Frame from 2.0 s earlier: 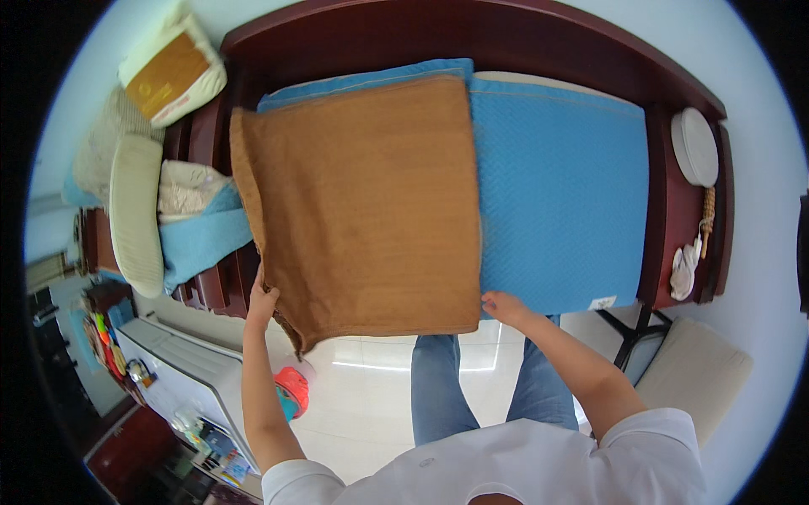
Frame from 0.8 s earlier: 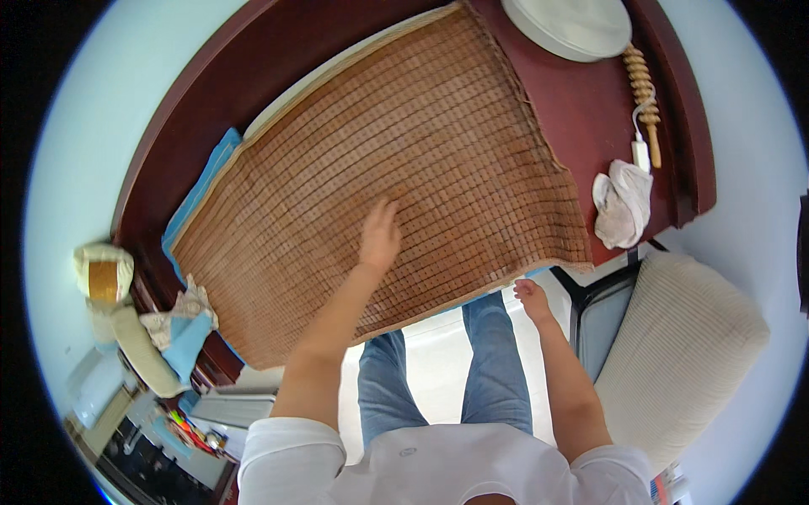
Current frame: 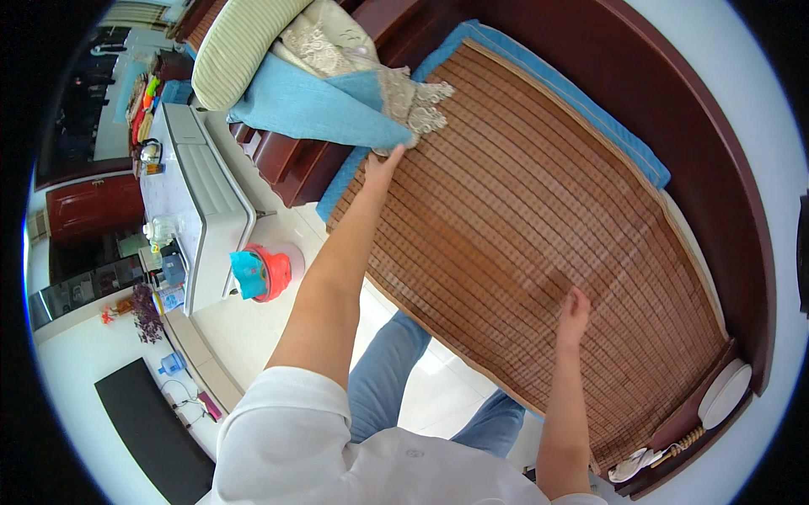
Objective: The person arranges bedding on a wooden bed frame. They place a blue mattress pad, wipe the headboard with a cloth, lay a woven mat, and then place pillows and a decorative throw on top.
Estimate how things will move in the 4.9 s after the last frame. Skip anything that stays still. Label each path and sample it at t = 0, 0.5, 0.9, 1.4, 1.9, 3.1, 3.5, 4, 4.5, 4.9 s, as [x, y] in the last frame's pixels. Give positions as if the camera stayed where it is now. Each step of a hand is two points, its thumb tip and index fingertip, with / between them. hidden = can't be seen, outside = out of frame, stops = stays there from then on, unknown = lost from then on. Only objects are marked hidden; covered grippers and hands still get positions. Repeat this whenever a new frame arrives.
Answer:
woven bamboo mat with brown backing: [537, 259] [537, 259] [537, 259] [537, 259] [537, 259] [516, 229] [505, 244] [504, 264] [504, 264] [526, 267]
blue and cream lace-trimmed throw: [335, 95] [319, 79] [328, 64] [306, 37] stops
left hand: [392, 152]/[371, 154] outside [345, 94]/[358, 83] [383, 33]/[353, 6] [392, 32]/[360, 4] [390, 30]/[356, 2] [391, 32]/[357, 5] [394, 32]/[363, 5] [367, 26]/[337, 2] [364, 178]/[345, 153]
right hand: [567, 295]/[569, 287] [486, 221]/[489, 213] [495, 239]/[494, 234] [494, 232]/[494, 230] [516, 58]/[529, 53] [470, 21]/[481, 22] [476, 25]/[485, 28] [445, 66]/[455, 53] [383, 324]/[386, 325] [502, 372]/[491, 372]

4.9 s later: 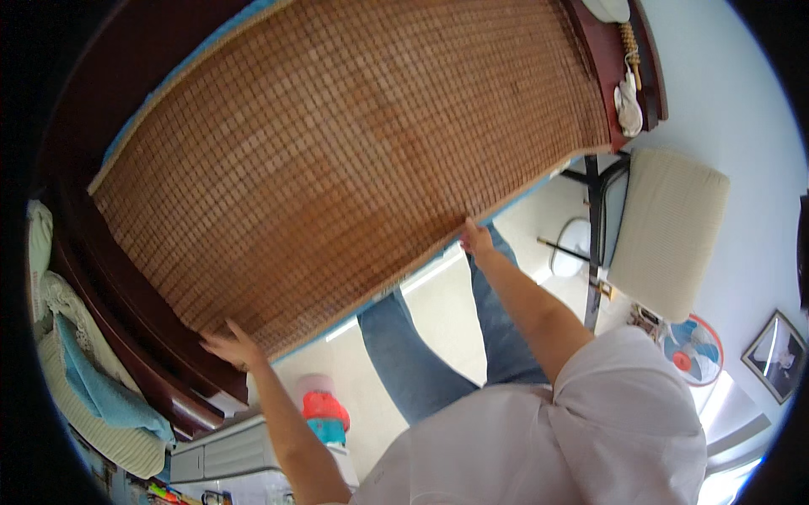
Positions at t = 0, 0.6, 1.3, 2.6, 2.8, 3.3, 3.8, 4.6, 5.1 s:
woven bamboo mat with brown backing: [367, 151] [354, 138] [363, 122] stops
left hand: [226, 319]/[201, 334] [251, 370]/[257, 366] [239, 279]/[215, 283] [177, 235]/[157, 240] [168, 237]/[148, 243] [157, 244]/[141, 252] [358, 219]/[327, 207] [372, 229]/[367, 233] [431, 319]/[422, 321]
right hand: [466, 217]/[463, 227] [464, 218]/[462, 218] [382, 116]/[383, 93] [289, 55]/[291, 26] [267, 45]/[266, 17] [310, 29]/[315, 0] [449, 161]/[441, 136] [529, 179]/[527, 177] [513, 193]/[507, 195]

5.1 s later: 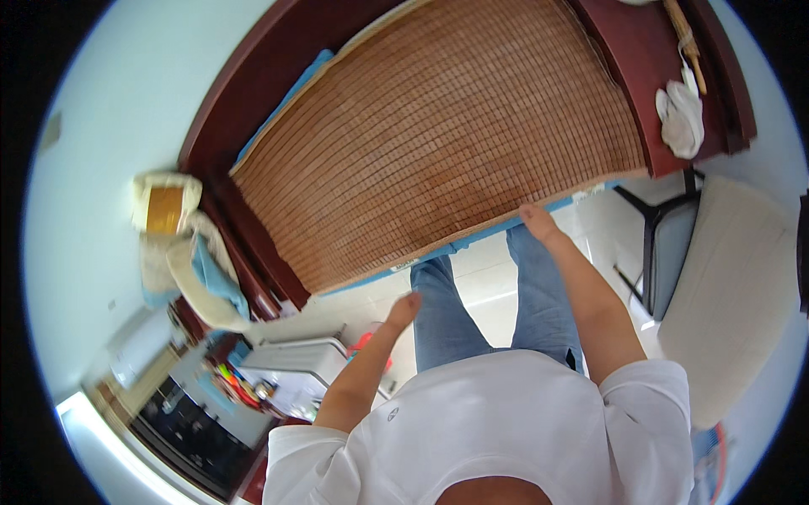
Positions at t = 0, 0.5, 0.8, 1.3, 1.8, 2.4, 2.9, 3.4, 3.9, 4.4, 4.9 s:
left hand: [420, 297]/[419, 298] [479, 354]/[480, 346] [479, 386]/[478, 373] [499, 404]/[498, 390] [501, 417]/[499, 408] [493, 436]/[489, 428] [491, 428]/[488, 421] [476, 395]/[474, 388] [434, 358]/[435, 352] [444, 352]/[445, 349] [456, 336]/[459, 331]
right hand: [523, 211]/[524, 212] [603, 274]/[606, 275] [582, 338]/[583, 336] [569, 370]/[570, 361] [600, 406]/[603, 402] [569, 402]/[568, 397] [599, 387]/[597, 387] [574, 376]/[573, 373] [566, 345]/[565, 340] [584, 297]/[585, 296] [624, 155]/[626, 163]

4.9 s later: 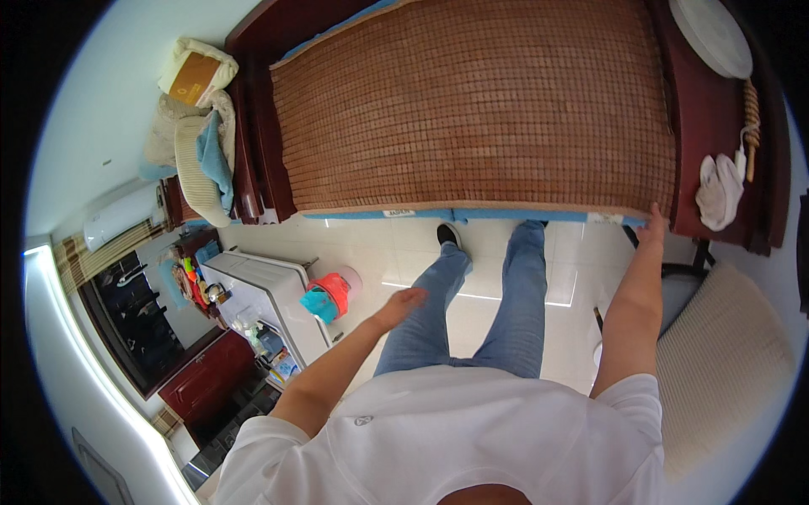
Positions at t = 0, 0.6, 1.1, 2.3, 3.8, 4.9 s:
woven bamboo mat with brown backing: [461, 111] [342, 99] [340, 121] [364, 32] stops
blue quilted seat cushion: [544, 216] [544, 216] [544, 216] [529, 81] [520, 94] [511, 82]
left hand: [423, 297]/[428, 294] [388, 118]/[405, 116] [233, 171]/[232, 164] [437, 20]/outside outside [434, 60]/[429, 45]
right hand: [655, 204]/[653, 213] [439, 129]/[459, 117] [288, 216]/[285, 204] outside outside outside

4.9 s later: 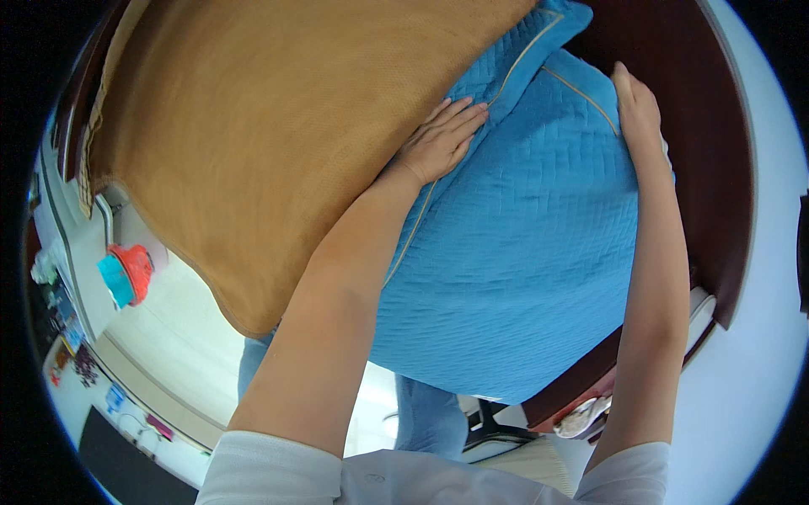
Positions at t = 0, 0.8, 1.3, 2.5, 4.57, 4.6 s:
blue quilted seat cushion: [518, 252] [530, 272] [550, 299] [522, 266] [473, 250] [480, 247]
left hand: [470, 135]/[490, 113] [572, 120]/[559, 119] [675, 101]/[653, 71] [480, 167]/[477, 137] [498, 70]/[491, 77] [497, 82]/[495, 83]
right hand: [622, 68]/[613, 83] [719, 145]/[689, 162] [775, 279]/[722, 190] [625, 59]/[601, 73] [521, 49]/[527, 53] [524, 52]/[530, 56]

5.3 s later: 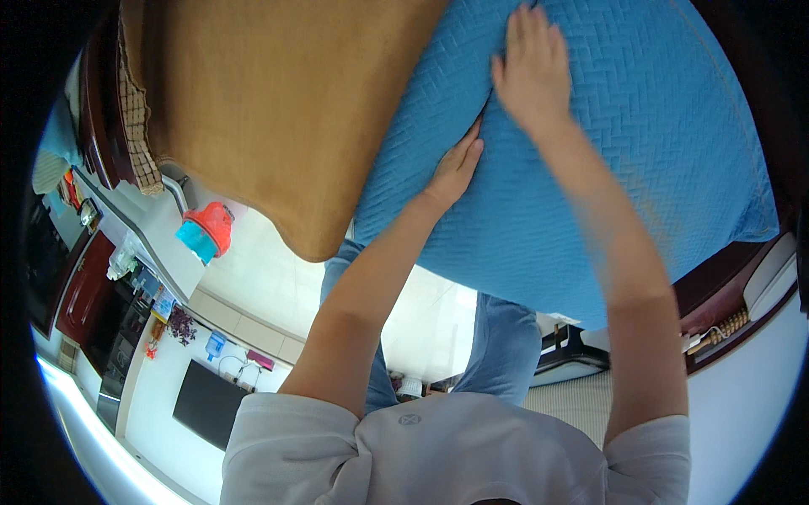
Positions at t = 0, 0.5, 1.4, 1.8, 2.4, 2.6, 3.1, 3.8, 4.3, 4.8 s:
woven bamboo mat with brown backing: [272, 107] [272, 107] [272, 107] [279, 58] [290, 198] hidden [596, 179] [648, 256] [671, 247] [643, 239]
left hand: [483, 141]/[478, 119] [520, 210]/[527, 166] [209, 120]/[221, 128] [163, 149]/[153, 153] [131, 187]/[132, 170] [150, 260]/[146, 204] [578, 406]/[583, 382] [723, 224]/[750, 187] [754, 237]/[765, 219] [734, 223]/[746, 205]
right hand: [516, 37]/[527, 6] [552, 77]/[584, 44] [573, 187]/[610, 176] [542, 213]/[579, 197] [419, 229]/[437, 202] [426, 216]/[432, 199] [667, 337]/[662, 302] [613, 321]/[630, 313] [620, 336]/[618, 331] [613, 338]/[610, 331]

